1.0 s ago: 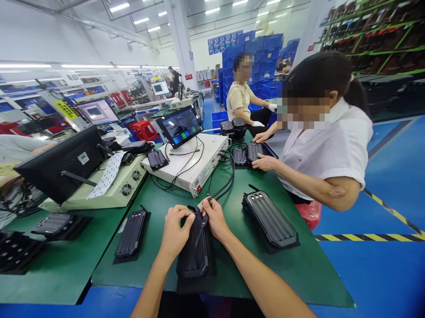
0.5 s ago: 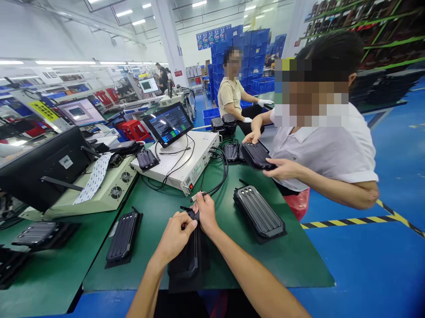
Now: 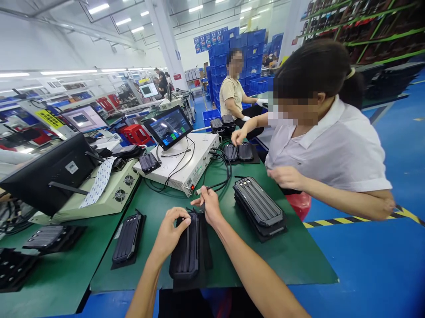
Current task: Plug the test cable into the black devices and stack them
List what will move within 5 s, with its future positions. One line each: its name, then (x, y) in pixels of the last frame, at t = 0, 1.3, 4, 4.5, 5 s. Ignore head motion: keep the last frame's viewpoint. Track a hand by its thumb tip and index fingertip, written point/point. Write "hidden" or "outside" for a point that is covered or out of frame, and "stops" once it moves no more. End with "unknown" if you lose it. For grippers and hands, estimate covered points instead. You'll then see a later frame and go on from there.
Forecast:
black ribbed power bank: (186, 248) (189, 240) hidden (125, 234) (125, 234)
left hand: (190, 219)/(190, 222) (185, 236)/(180, 225) unknown

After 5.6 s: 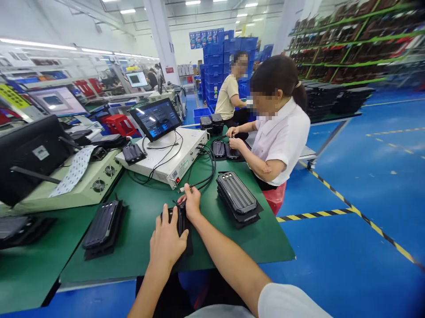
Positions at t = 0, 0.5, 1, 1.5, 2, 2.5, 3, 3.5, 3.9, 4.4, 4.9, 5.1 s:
black ribbed power bank: (177, 228) (178, 230) (173, 229) (172, 236) (176, 235) (177, 234) (173, 236) stops
left hand: (184, 228)/(176, 208) (182, 214)/(172, 201) (177, 214)/(170, 200) (175, 220)/(171, 205) (184, 217)/(180, 208) (184, 213)/(180, 213) (175, 216)/(174, 206) (180, 216)/(179, 227) stops

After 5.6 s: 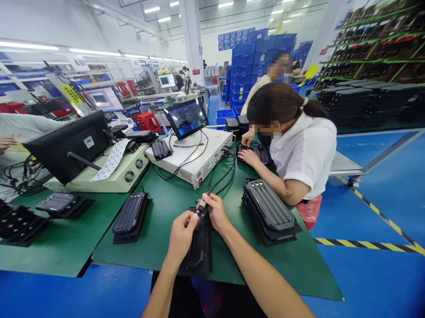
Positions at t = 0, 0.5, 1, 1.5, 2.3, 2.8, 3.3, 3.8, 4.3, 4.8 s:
left hand: (198, 214)/(196, 227) (200, 213)/(197, 228) (199, 213)/(196, 227) (199, 212)/(197, 227) (201, 212)/(197, 228) (200, 212)/(197, 228) (200, 213)/(198, 228) (200, 215)/(197, 228) (206, 218)/(196, 228) (206, 214)/(199, 223)
right hand: (202, 194)/(203, 203) (202, 196)/(203, 204) (203, 196)/(203, 204) (201, 197)/(202, 205) (201, 196)/(202, 206) (202, 196)/(202, 206) (203, 195)/(200, 206) (211, 191)/(207, 201) (209, 187)/(207, 197) (208, 181)/(208, 193)

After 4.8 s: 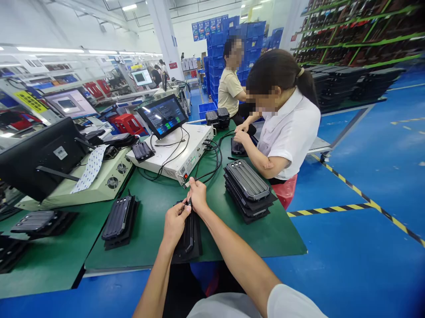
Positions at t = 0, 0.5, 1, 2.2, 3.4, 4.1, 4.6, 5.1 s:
black ribbed power bank: (187, 231) (188, 231) (185, 234) (182, 230) (182, 229) (112, 213) stops
left hand: (191, 206)/(186, 216) (191, 206)/(187, 215) (191, 204)/(188, 215) (185, 205)/(180, 192) (183, 225)/(177, 219) (113, 209)/(113, 202) (194, 224)/(191, 210) (195, 217)/(190, 213)
right hand: (191, 175)/(192, 187) (191, 175)/(193, 186) (193, 177)/(194, 189) (194, 181)/(195, 190) (197, 182)/(195, 192) stops

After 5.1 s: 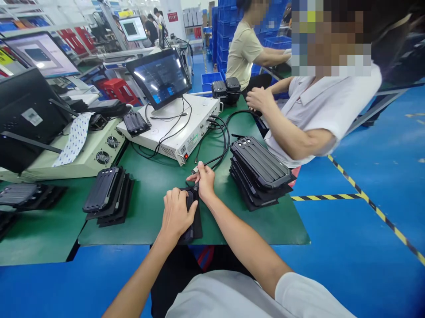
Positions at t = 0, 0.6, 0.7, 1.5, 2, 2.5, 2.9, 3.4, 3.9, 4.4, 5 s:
black test cable bundle: (204, 166) (204, 168) (204, 167) (198, 170) (197, 171) (192, 177) (199, 168) stops
black ribbed power bank: (188, 215) (188, 215) (187, 216) (185, 216) (185, 216) (183, 219) (189, 203) (188, 199) stops
left hand: (195, 201)/(189, 196) (194, 200)/(188, 199) (191, 202)/(187, 200) (189, 202)/(188, 212) (189, 201)/(190, 207) (183, 199)/(187, 209) (190, 185)/(193, 195) (190, 183)/(190, 195) (190, 183)/(188, 196) stops
right hand: (200, 161)/(198, 170) (201, 160)/(199, 170) (200, 160)/(199, 171) (194, 165)/(191, 174) (190, 168)/(190, 175) (183, 176)/(184, 184) (190, 167)/(190, 176) (194, 165)/(191, 174) stops

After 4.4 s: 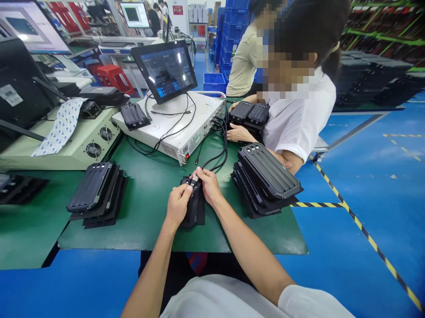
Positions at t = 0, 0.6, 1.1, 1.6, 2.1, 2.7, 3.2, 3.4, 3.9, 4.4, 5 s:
black ribbed power bank: (191, 202) (191, 202) (190, 202) (189, 204) (190, 207) (189, 210) (187, 207) (186, 206) (187, 215) (188, 216) (186, 213)
left hand: (191, 186)/(188, 199) (192, 186)/(187, 199) (191, 186)/(188, 200) (191, 185)/(189, 198) (191, 185)/(190, 197) (190, 190)/(191, 195) (190, 189)/(191, 184) (188, 188)/(188, 178) (194, 194)/(194, 199) (192, 199)/(191, 201) (194, 194)/(193, 191)

